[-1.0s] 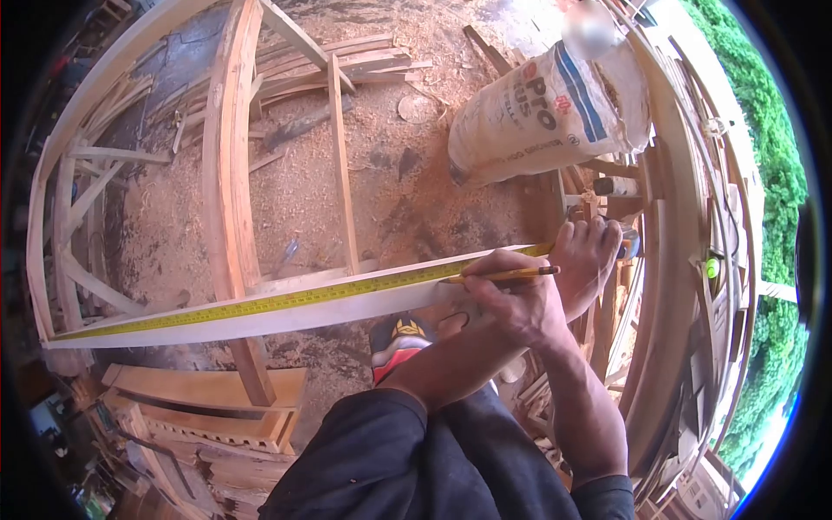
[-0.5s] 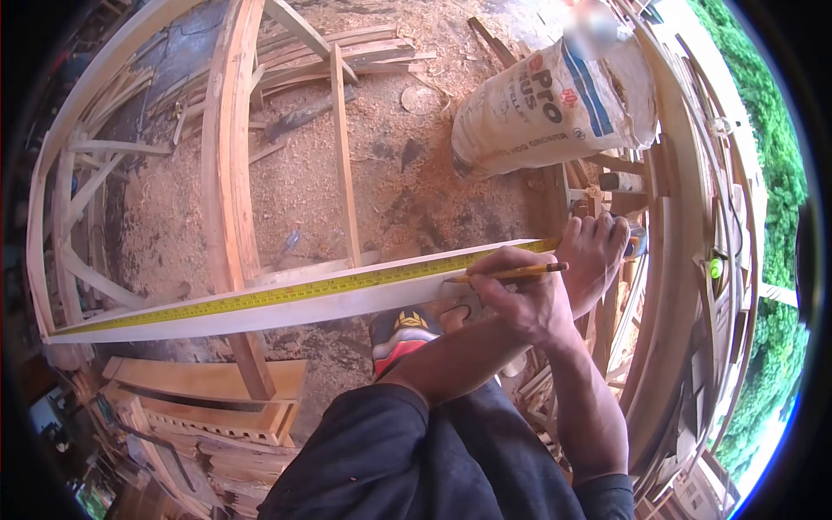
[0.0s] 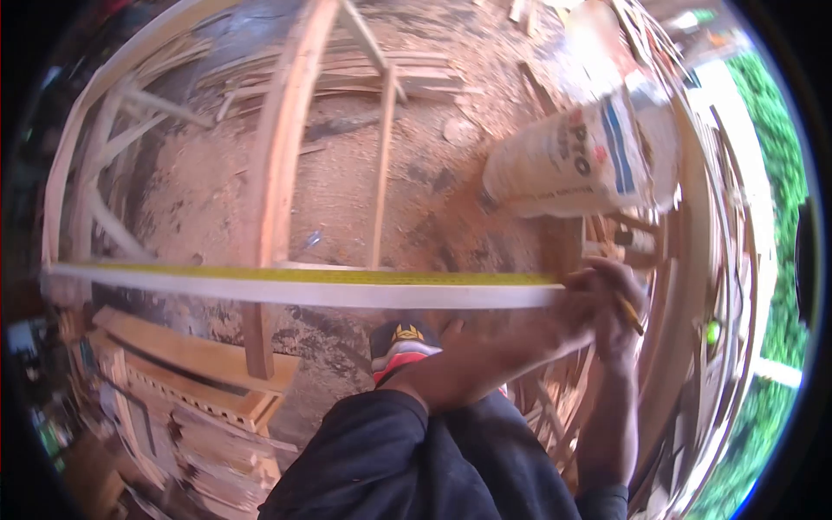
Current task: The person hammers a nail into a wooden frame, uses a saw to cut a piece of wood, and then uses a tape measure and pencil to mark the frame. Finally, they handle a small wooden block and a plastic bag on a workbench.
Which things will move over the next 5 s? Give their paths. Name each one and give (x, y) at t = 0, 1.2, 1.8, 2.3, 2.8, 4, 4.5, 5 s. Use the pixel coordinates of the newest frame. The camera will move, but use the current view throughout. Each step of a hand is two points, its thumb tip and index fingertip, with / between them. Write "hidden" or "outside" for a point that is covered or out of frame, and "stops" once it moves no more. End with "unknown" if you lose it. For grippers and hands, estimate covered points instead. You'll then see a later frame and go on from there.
yellow tape measure: (611, 282) (199, 399) (76, 323) (83, 232) (74, 327) (100, 404) stops
yellow pencil: (627, 311) (248, 390) hidden hidden (79, 311) (110, 412) stops
left hand: (614, 298)/(616, 281) (231, 441)/(224, 429) (140, 411)/(139, 401) (105, 358)/(108, 356) (60, 340)/(61, 330) (105, 381)/(107, 378) (118, 419)/(121, 418) (108, 410)/(108, 412)
right hand: (598, 288)/(588, 265) (293, 276)/(300, 245) (103, 268)/(114, 264) (83, 232)/(92, 229) (61, 343)/(55, 339) (85, 364)/(84, 362) (74, 305)/(75, 301) (75, 295)/(76, 291)

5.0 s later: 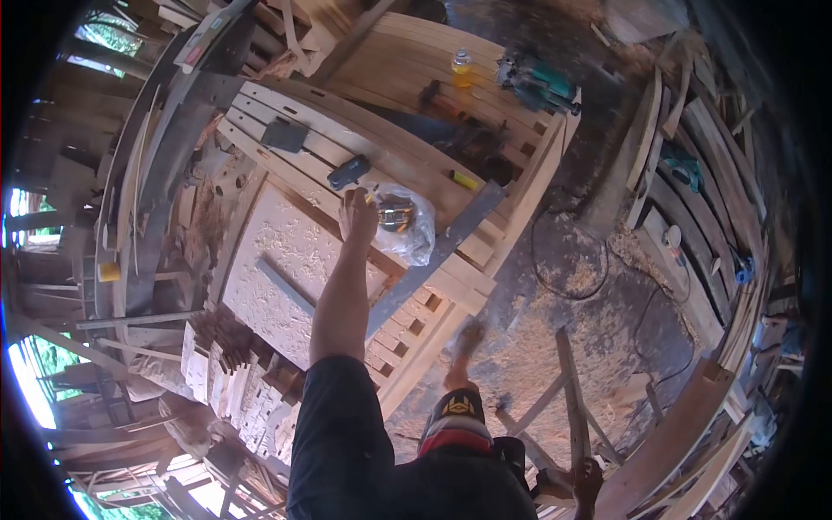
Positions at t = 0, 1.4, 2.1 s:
yellow pencil: (372, 198) (364, 226) hidden
clear plastic bag: (407, 231) (413, 214) (470, 240)
left hand: (370, 201)/(365, 191) (435, 240)/(435, 229) (557, 349)/(554, 344)
right hand: (580, 464)/(584, 460) (574, 458)/(577, 450) (717, 422)/(730, 413)

